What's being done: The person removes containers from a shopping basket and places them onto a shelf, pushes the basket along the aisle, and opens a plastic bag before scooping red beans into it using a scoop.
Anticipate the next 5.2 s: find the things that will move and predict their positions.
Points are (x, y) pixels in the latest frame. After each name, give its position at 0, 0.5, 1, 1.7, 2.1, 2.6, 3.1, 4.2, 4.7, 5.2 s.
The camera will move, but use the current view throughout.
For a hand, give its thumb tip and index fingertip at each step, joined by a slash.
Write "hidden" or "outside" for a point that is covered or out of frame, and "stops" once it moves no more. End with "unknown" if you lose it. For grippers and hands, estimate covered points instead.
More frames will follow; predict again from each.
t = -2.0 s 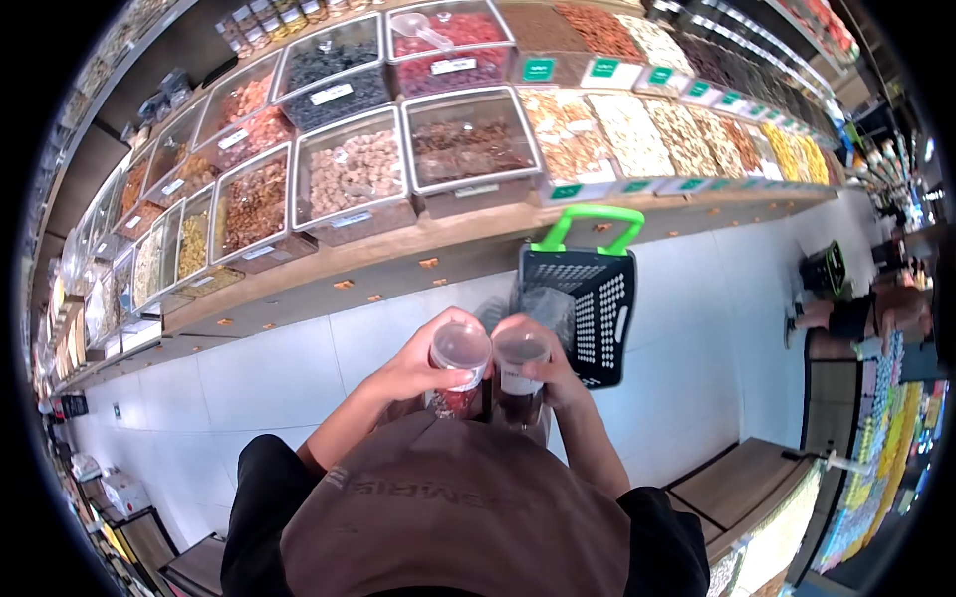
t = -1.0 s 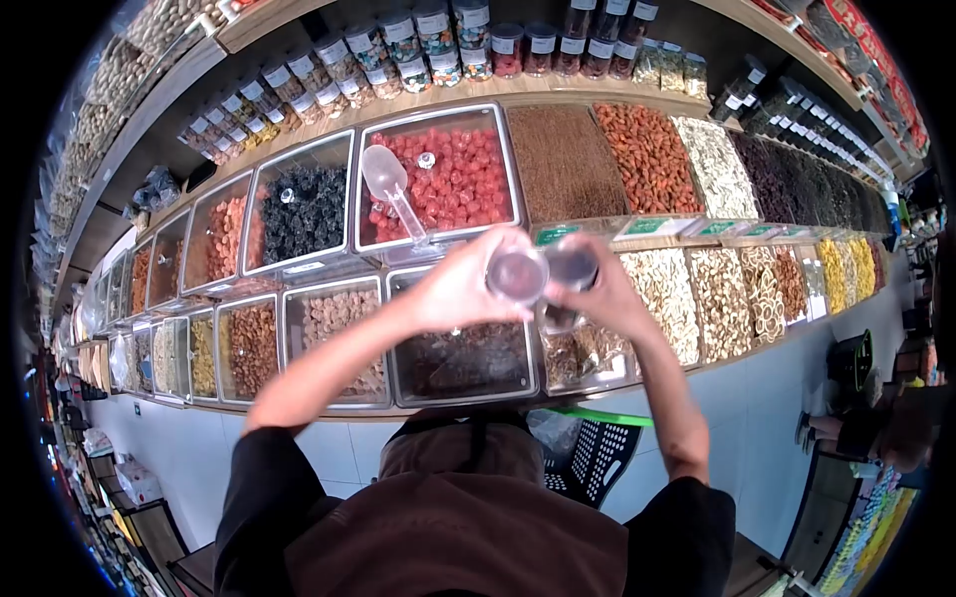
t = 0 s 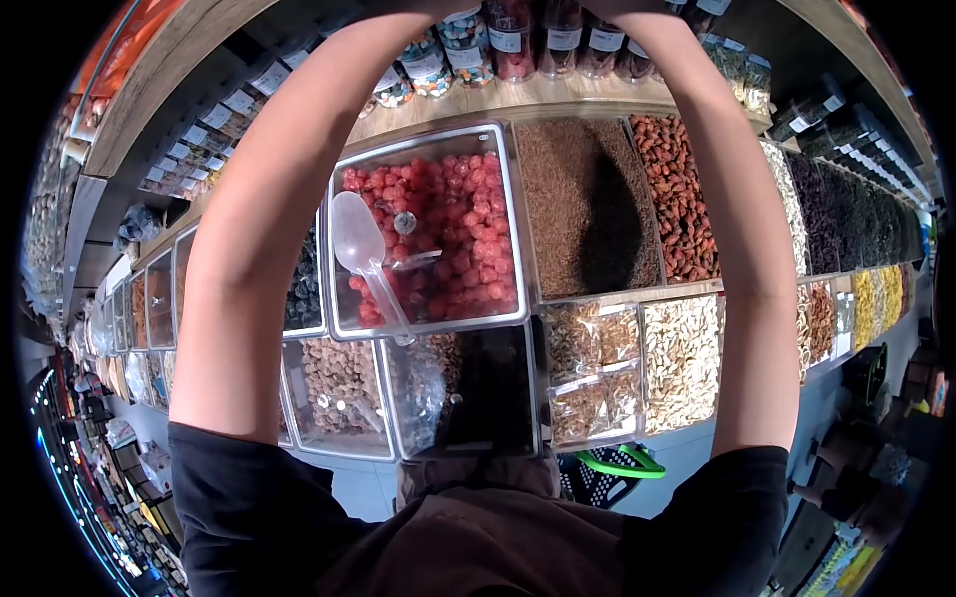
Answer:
black shopping basket with green handle: (600, 478) (600, 478) (600, 478) (592, 498) (602, 509) (573, 504) (538, 517) (480, 512) (412, 502) (348, 489)
left hand: outside (389, 216)/(375, 165) (415, 462)/(413, 460) (391, 509)/(395, 518) (394, 557)/(391, 560) (441, 557)/(442, 555) outside outside/(531, 590) (462, 585)/(455, 575) (379, 550)/(377, 544)
right hand: outside (693, 229)/(726, 179) (640, 449)/(669, 457) (595, 488)/(595, 490) (549, 547)/(549, 553) (521, 596)/(532, 593) outside (545, 574)/(546, 571) (458, 551)/(459, 547) (362, 529)/(359, 522)

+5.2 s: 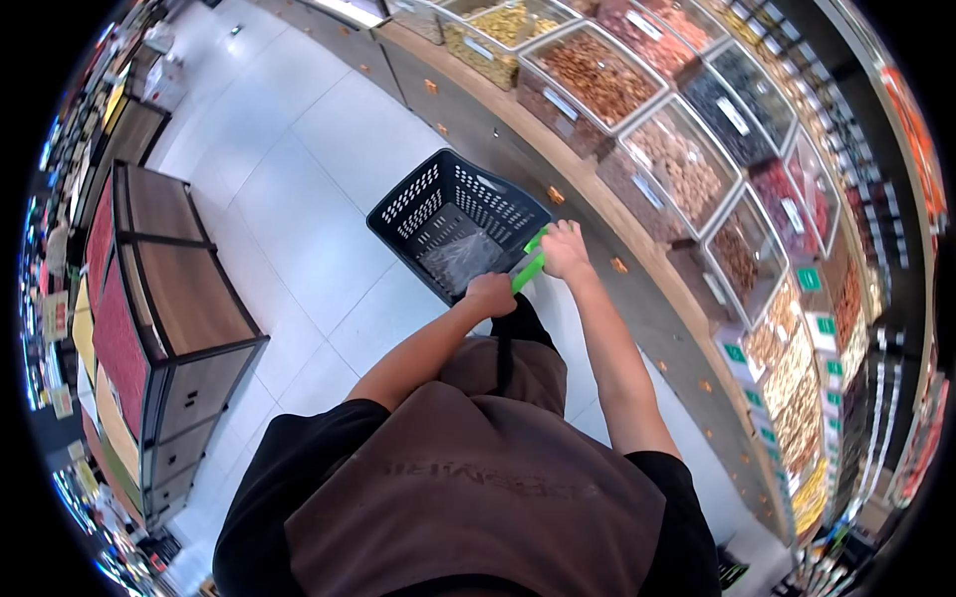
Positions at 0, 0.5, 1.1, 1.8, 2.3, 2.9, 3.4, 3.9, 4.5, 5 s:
black shopping basket with green handle: (457, 227) (390, 191) (339, 161) (306, 105) (285, 74) (270, 57) (257, 48) (257, 40) (256, 24) (250, 17)
left hand: (510, 301)/(502, 295) (407, 282)/(417, 270) (363, 234)/(372, 228) (309, 164)/(315, 159) (295, 116)/(291, 117) (277, 93)/(276, 98) (257, 78)/(258, 82) (256, 73)/(257, 76) (250, 53)/(251, 55) (248, 40)/(251, 42)
right hand: (548, 258)/(548, 250) (440, 228)/(441, 228) (385, 190)/(390, 186) (327, 134)/(338, 129) (309, 89)/(315, 89) (285, 64)/(292, 62) (269, 57)/(276, 54) (264, 49)/(270, 47) (257, 34)/(264, 31) (260, 16)/(266, 14)

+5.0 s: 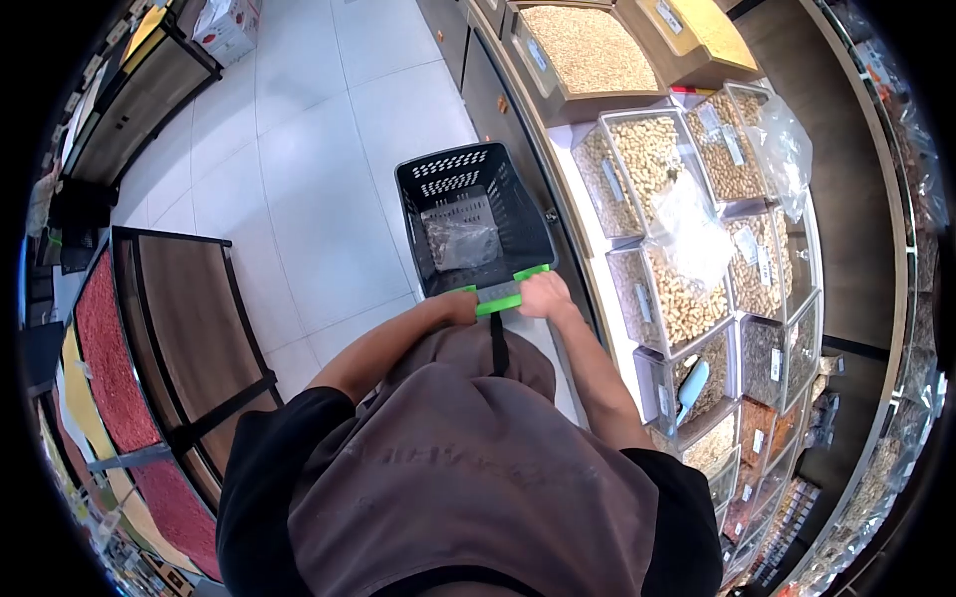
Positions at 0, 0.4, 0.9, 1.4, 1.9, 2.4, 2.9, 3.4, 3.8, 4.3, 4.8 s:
black shopping basket with green handle: (474, 218) (456, 161) (448, 118) (429, 91) (432, 97) (420, 101) (419, 121) (419, 146) (424, 166) (420, 213) (400, 281)
left hand: (472, 322)/(469, 315) (451, 255)/(446, 247) (453, 210)/(451, 205) (438, 178)/(430, 179) (416, 181)/(411, 179) (413, 178)/(420, 176) (406, 218)/(411, 219) (380, 258)/(395, 252) (365, 270)/(358, 259) (342, 280)/(339, 273) (307, 332)/(309, 322)
right hand: (523, 306)/(531, 299) (499, 238)/(505, 233) (497, 179)/(502, 175) (478, 138)/(489, 120) (453, 157)/(467, 140) (453, 169)/(474, 146) (458, 206)/(467, 193) (428, 246)/(438, 234) (398, 273)/(406, 265) (389, 300)/(394, 297) (346, 371)/(350, 368)

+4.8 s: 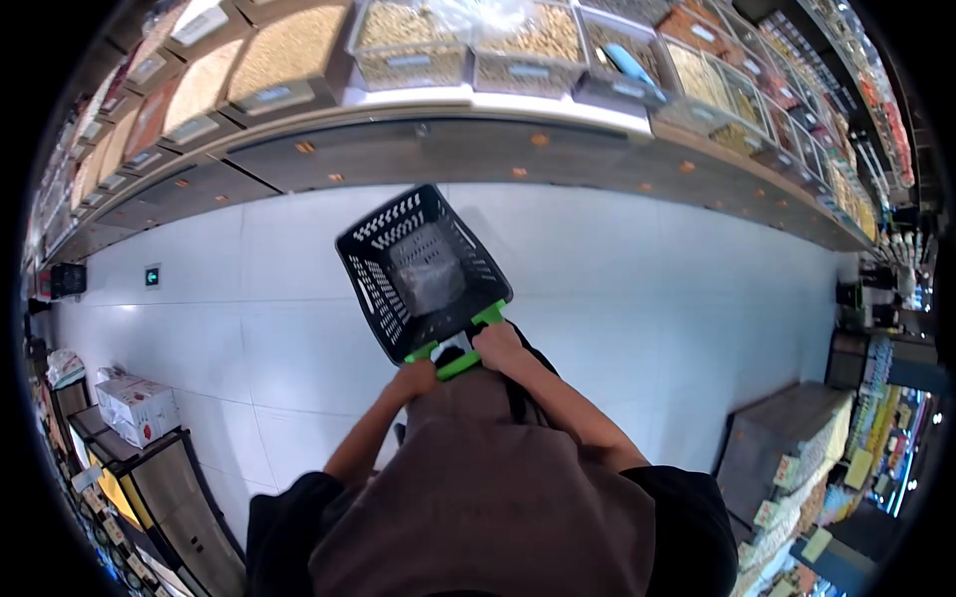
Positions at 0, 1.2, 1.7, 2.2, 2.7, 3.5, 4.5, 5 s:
black shopping basket with green handle: (423, 272) (661, 276) (719, 245) (760, 239) (777, 233) (809, 233) (821, 236) (825, 233)
left hand: (438, 382)/(430, 378) (597, 309)/(592, 306) (673, 236)/(671, 234) (732, 231)/(737, 227) (756, 233)/(753, 232) (795, 224)/(791, 223) (812, 231)/(806, 231) (816, 226)/(812, 225)
right hand: (488, 354)/(486, 350) (632, 346)/(635, 348) (689, 274)/(688, 282) (738, 266)/(735, 271) (764, 263)/(762, 269) (799, 248)/(798, 251) (814, 255)/(812, 259) (818, 249)/(815, 252)

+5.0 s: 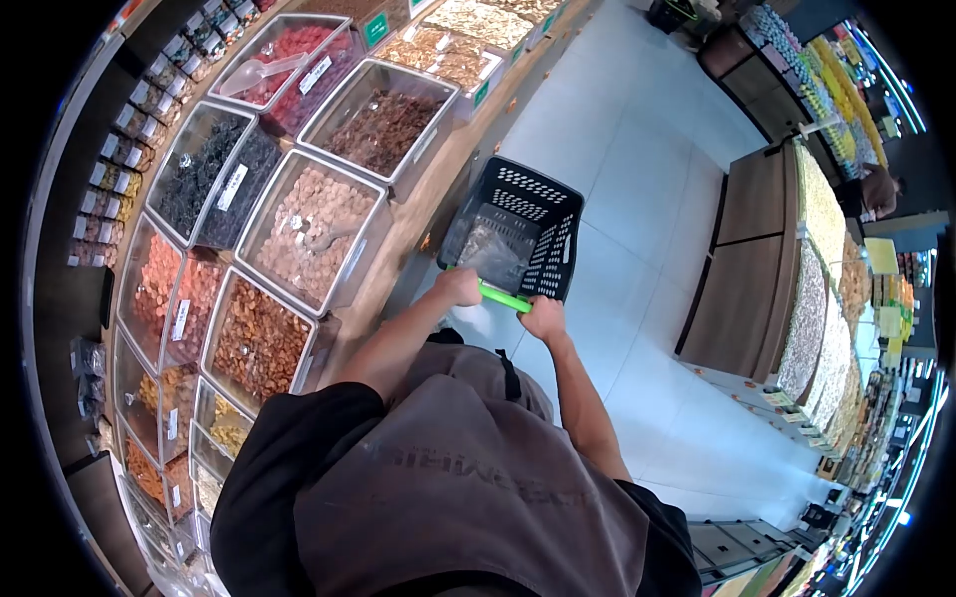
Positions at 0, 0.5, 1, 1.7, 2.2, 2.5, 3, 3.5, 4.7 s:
black shopping basket with green handle: (514, 231) (507, 250) (525, 286) (476, 423) (435, 550) (423, 583) outside outside outside
left hand: (470, 293)/(468, 290) (452, 291)/(451, 289) (496, 348)/(493, 349) (528, 493)/(519, 484) (513, 557)/(501, 554) (481, 567)/(474, 567) (415, 589)/(418, 587) outside outside
right hand: (521, 313)/(526, 308) (486, 337)/(500, 327) (534, 371)/(546, 363) (546, 472)/(544, 456) (512, 543)/(506, 533) (464, 564)/(460, 561) (398, 591)/(396, 588) outside outside

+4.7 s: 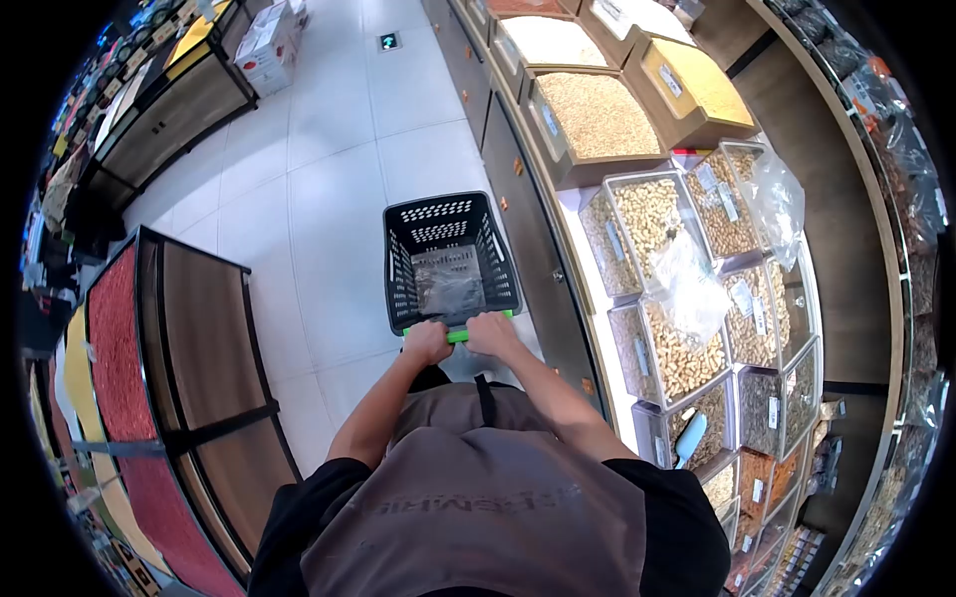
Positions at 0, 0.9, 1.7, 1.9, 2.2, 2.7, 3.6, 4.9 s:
black shopping basket with green handle: (450, 263) (435, 150) (453, 113) (454, 111) (456, 108) (448, 92) (414, 65) (405, 1)
clear plastic bag: (689, 290) (689, 290) (692, 289) (701, 275) (747, 266) (706, 175) (441, 54) (415, 11)
left hand: (448, 344)/(440, 341) (420, 210)/(414, 208) (420, 139)/(415, 137) (424, 133)/(420, 130) (426, 129)/(422, 127) (425, 122)/(418, 120) (422, 101)/(415, 106) (395, 23)/(393, 27)
right hand: (475, 339)/(479, 334) (449, 206)/(459, 185) (661, 269)/(673, 279) (701, 265)/(703, 273) (777, 281)/(780, 286) (679, 144)/(677, 142) (423, 84)/(431, 82) (406, 7)/(414, 14)

